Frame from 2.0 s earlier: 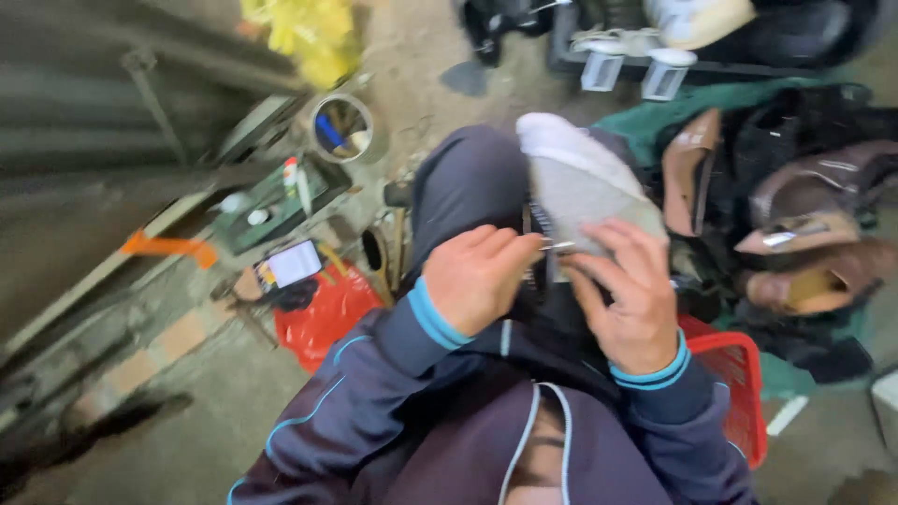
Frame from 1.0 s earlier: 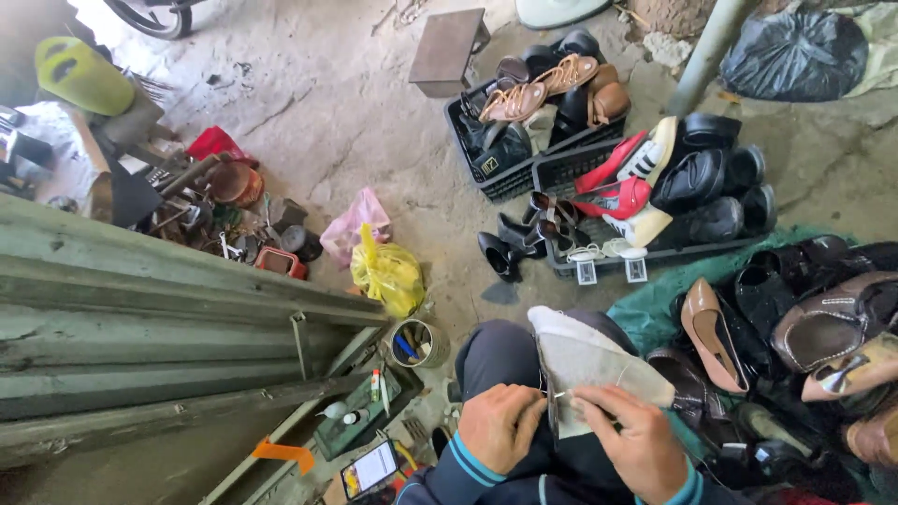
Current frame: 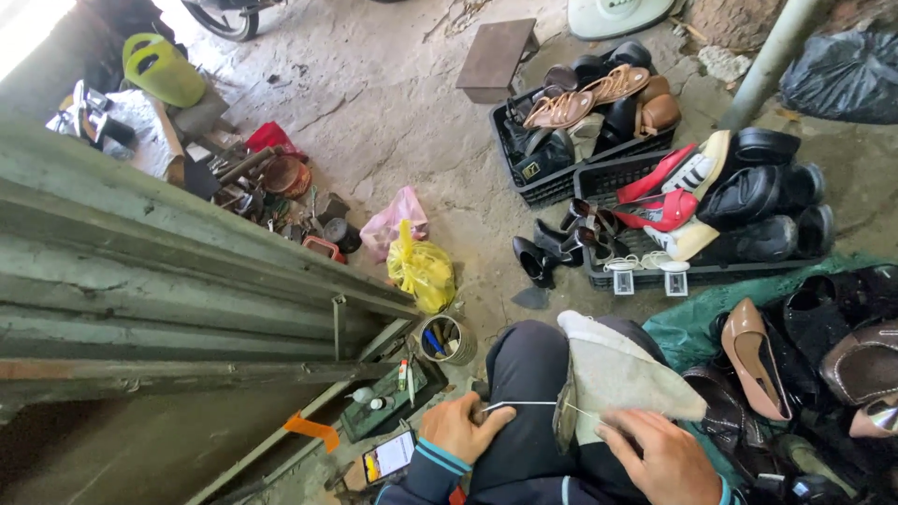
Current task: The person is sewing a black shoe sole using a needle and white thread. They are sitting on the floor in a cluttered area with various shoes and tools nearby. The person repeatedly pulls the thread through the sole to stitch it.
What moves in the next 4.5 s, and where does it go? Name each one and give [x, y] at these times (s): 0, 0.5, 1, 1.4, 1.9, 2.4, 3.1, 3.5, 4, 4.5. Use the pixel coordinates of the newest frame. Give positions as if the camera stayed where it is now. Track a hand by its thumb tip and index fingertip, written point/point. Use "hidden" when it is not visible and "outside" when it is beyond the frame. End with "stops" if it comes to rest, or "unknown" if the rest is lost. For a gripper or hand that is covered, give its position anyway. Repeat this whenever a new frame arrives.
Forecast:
black shoe sole with white stitching: [565, 407] [570, 398] [596, 399] [596, 404] [593, 387] stops
sewing needle (awl): [487, 408] [536, 395] [596, 429] [602, 429] [605, 427] [604, 427] [573, 414] [528, 395] [583, 432] [593, 432]
white thread: [540, 404] [560, 392] [591, 381] [593, 391] [590, 372] [595, 386] [601, 391] [573, 378] [605, 388] [640, 398]
left hand: [509, 409]/[472, 427] [544, 400]/[543, 390] [590, 408]/[591, 398] [600, 432]/[605, 429] [610, 424]/[612, 419] [603, 437]/[603, 444] [588, 411]/[586, 416] [525, 399]/[526, 373] [594, 412]/[597, 410] [613, 429]/[613, 424]
right hand: [602, 431]/[599, 420] [546, 452]/[575, 388] [629, 422]/[624, 404] [623, 426]/[629, 439] [616, 414]/[636, 390] [614, 429]/[629, 396] [617, 420]/[626, 402] [615, 433]/[636, 428] [617, 441]/[653, 454] [700, 422]/[694, 429]

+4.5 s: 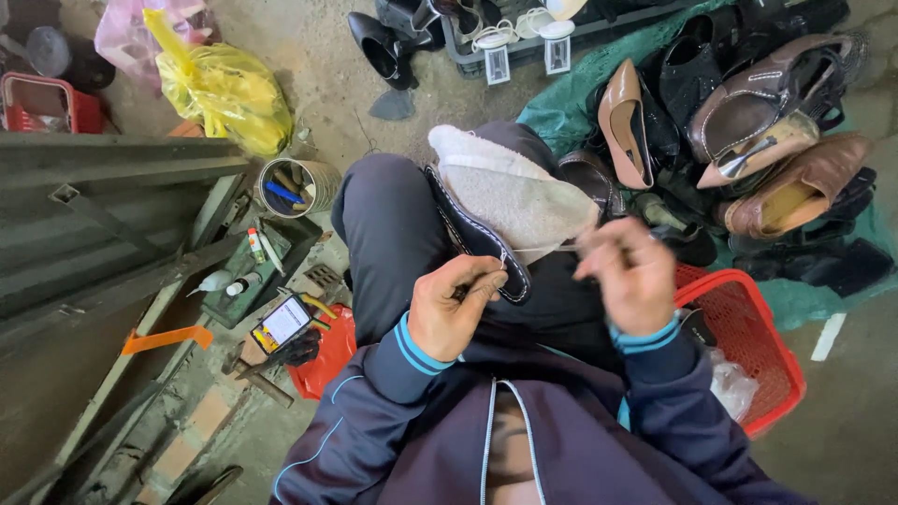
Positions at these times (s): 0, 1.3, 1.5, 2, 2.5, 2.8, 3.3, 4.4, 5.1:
black shoe sole with white stitching: [477, 238] [479, 235] [482, 233] [498, 230] [495, 228] [494, 228] [479, 230] [460, 239] [461, 236]
sewing needle (awl): [484, 285] [493, 286] [495, 281] [502, 233] [536, 239] [535, 238] [497, 241] [471, 250] [467, 251]
white thread: [536, 250] [502, 274] [504, 271] [507, 229] [507, 229] [507, 229] [507, 229] hidden [477, 251]
left hand: [505, 276]/[505, 270] [505, 271]/[511, 264] [511, 267]/[519, 260] [482, 276]/[492, 236] [500, 274]/[525, 249] [500, 274]/[525, 248] [455, 272]/[485, 245] [457, 259]/[459, 253] [459, 264]/[459, 250]
right hand: [593, 239]/[586, 247] [518, 307]/[531, 280] [525, 294]/[547, 288] [573, 246]/[556, 264] [570, 245]/[556, 257] [568, 247]/[557, 257] [507, 253]/[519, 251] [491, 258]/[489, 248] [490, 249]/[477, 227]

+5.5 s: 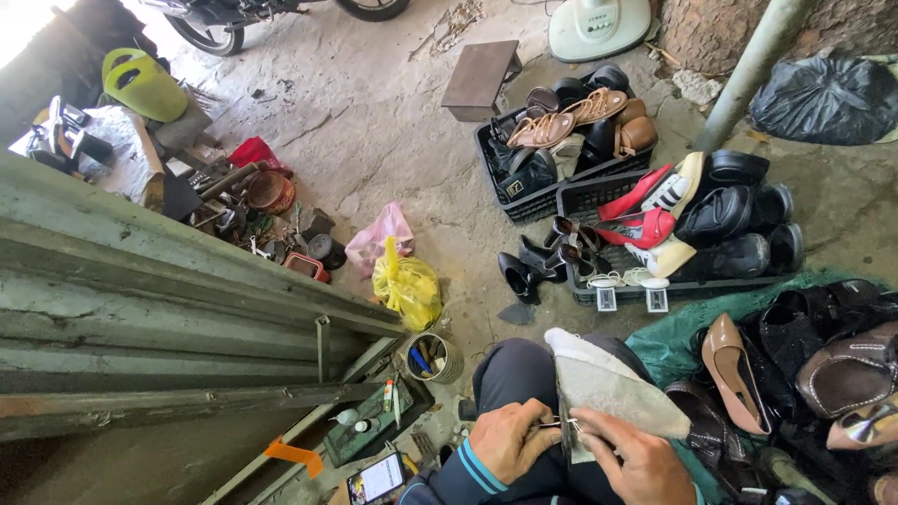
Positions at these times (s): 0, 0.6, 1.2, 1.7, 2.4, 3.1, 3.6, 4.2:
black shoe sole with white stitching: [563, 418] [563, 418] [577, 416] [588, 418] [589, 409] [586, 405] [581, 401] [580, 400]
sewing needle (awl): [556, 424] [534, 433] [566, 436] [587, 429] [589, 411] [597, 433] [582, 442] [577, 443]
white thread: [570, 422] [558, 428] [573, 419] [585, 417] [593, 400] [600, 425] [633, 406] [595, 406]
left hand: [559, 433]/[550, 419] [543, 434]/[538, 401] [566, 428]/[573, 427] [583, 435]/[586, 446] [576, 401]/[571, 402] [587, 415]/[593, 415] [590, 447]/[595, 450] [588, 444]/[592, 447]
right hand: [585, 440]/[573, 410] [606, 465]/[604, 494] [588, 441]/[596, 409] [611, 432]/[620, 421] [619, 435]/[629, 451] [619, 442]/[632, 453] [728, 425]/[726, 442] [614, 438]/[623, 405]

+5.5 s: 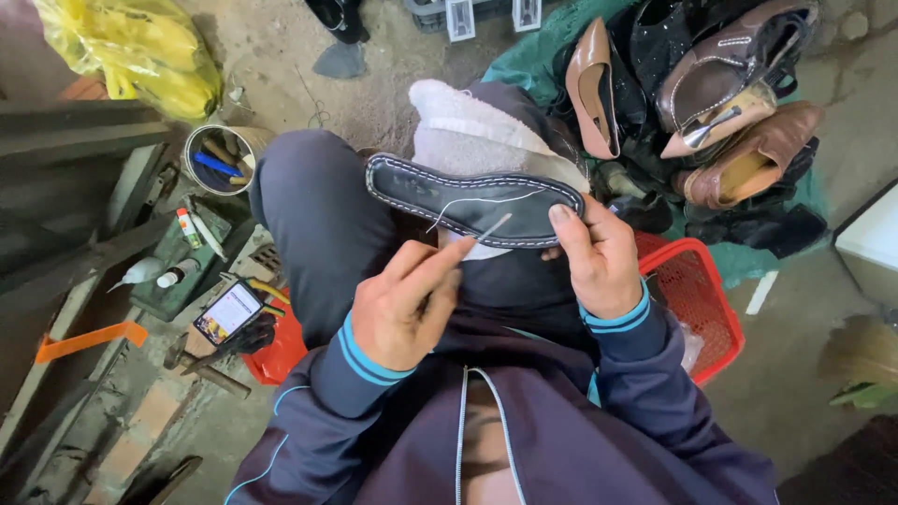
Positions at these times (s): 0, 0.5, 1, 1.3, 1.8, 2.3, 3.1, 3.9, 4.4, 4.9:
black shoe sole with white stitching: [474, 203] [474, 203] [475, 200] [459, 199] [440, 217] [443, 241] [418, 251] stops
sewing needle (awl): [492, 227] [526, 208] [530, 209] [497, 220] [457, 232] [443, 230] [428, 237] [428, 238] [335, 266] [371, 264]
white thread: [477, 201] [477, 201] [477, 201] [477, 201] [477, 201] [467, 230] [455, 269] [442, 225] [390, 243] [423, 274]
left hand: [446, 272]/[464, 244] [478, 253]/[506, 224] [479, 254]/[509, 225] [440, 263]/[480, 233] [402, 263]/[451, 232] [417, 257]/[434, 228] [415, 252]/[419, 241] [420, 251]/[421, 236] [371, 260]/[321, 291] [384, 260]/[369, 276]
right hand: [557, 205]/[540, 217] [553, 211]/[541, 216] [552, 214]/[542, 221] [511, 232]/[514, 220] [464, 245]/[471, 234] [484, 239]/[475, 221] [485, 272]/[479, 279] [458, 232]/[447, 206] [458, 244]/[447, 196] [506, 325]/[507, 335]

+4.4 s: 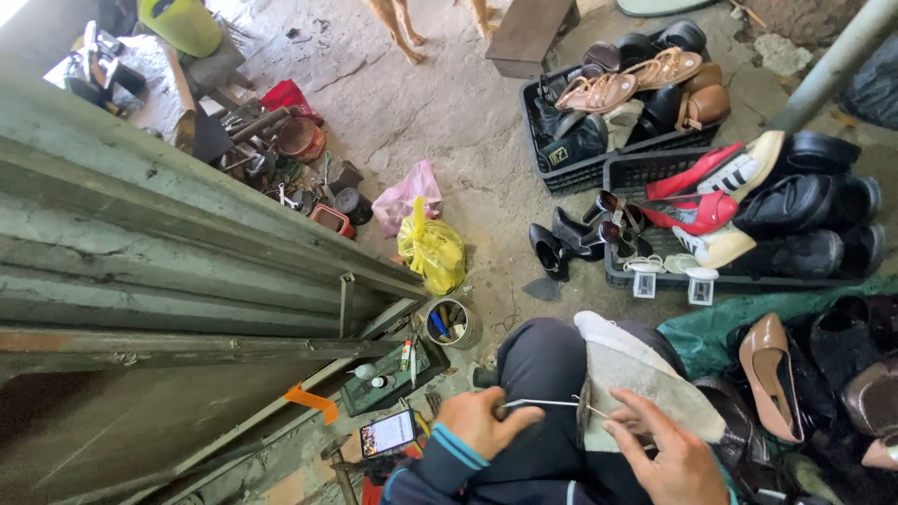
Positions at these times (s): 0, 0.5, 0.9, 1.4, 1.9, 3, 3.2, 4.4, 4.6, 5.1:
black shoe sole with white stitching: [584, 407] [584, 407] [595, 405] [607, 397] [607, 400] [608, 396] [608, 396] [629, 403] stops
sewing needle (awl): [511, 405] [542, 409] [519, 412] [616, 413] [609, 431] [600, 445] [598, 449] [577, 399] [617, 408] [679, 412]
white thread: [558, 404] [589, 413] [595, 408] [613, 409] [614, 411] [683, 418] [625, 424] [633, 389] stops
left hand: [539, 412]/[492, 421] [553, 410]/[537, 419] [536, 412]/[535, 418] [608, 412]/[612, 408] [616, 432]/[594, 451] [617, 451]/[617, 453] [618, 456]/[619, 457] [554, 416]/[575, 402] [593, 432]/[613, 401] [637, 435]/[665, 421]
right hand: [612, 429]/[612, 389] [646, 474]/[645, 497] [606, 434]/[624, 404] [634, 430]/[640, 439] [636, 420]/[647, 454] [834, 446]/[805, 468] [672, 462]/[687, 407] [702, 442]/[695, 453] [695, 434]/[687, 453] [692, 434]/[685, 445]

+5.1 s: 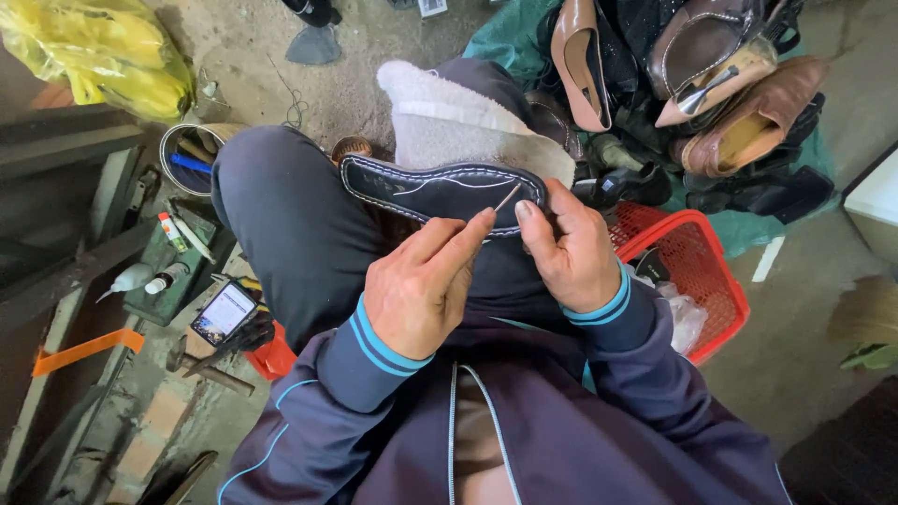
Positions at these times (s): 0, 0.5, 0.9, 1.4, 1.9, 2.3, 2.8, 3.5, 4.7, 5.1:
black shoe sole with white stitching: [445, 195] [445, 194] [443, 195] [442, 197] [431, 193] [420, 206] [420, 203] [400, 228] [400, 239] [400, 239]
sewing needle (awl): [507, 198] [510, 197] [505, 198] [503, 200] [487, 202] [437, 215] [447, 202] [396, 218] [407, 229] [413, 226]
white thread: [452, 182] [452, 182] [452, 182] [452, 182] [452, 182] [452, 182] [452, 182] hidden [428, 213] [432, 200]
left hand: [466, 248]/[494, 216] [463, 244]/[497, 220] [457, 247]/[491, 219] [456, 248]/[491, 221] [439, 249]/[472, 219] [384, 253]/[423, 222] [406, 236]/[451, 206] [387, 241]/[392, 225] [388, 247]/[394, 233] [397, 244]/[402, 227]
right hand: [524, 205]/[520, 215] [525, 206]/[520, 215] [522, 207]/[518, 218] [521, 206]/[516, 217] [495, 211]/[499, 212] [450, 230]/[459, 222] [448, 215]/[462, 224] [435, 225]/[436, 217] [477, 210]/[447, 216] [442, 211]/[429, 189]

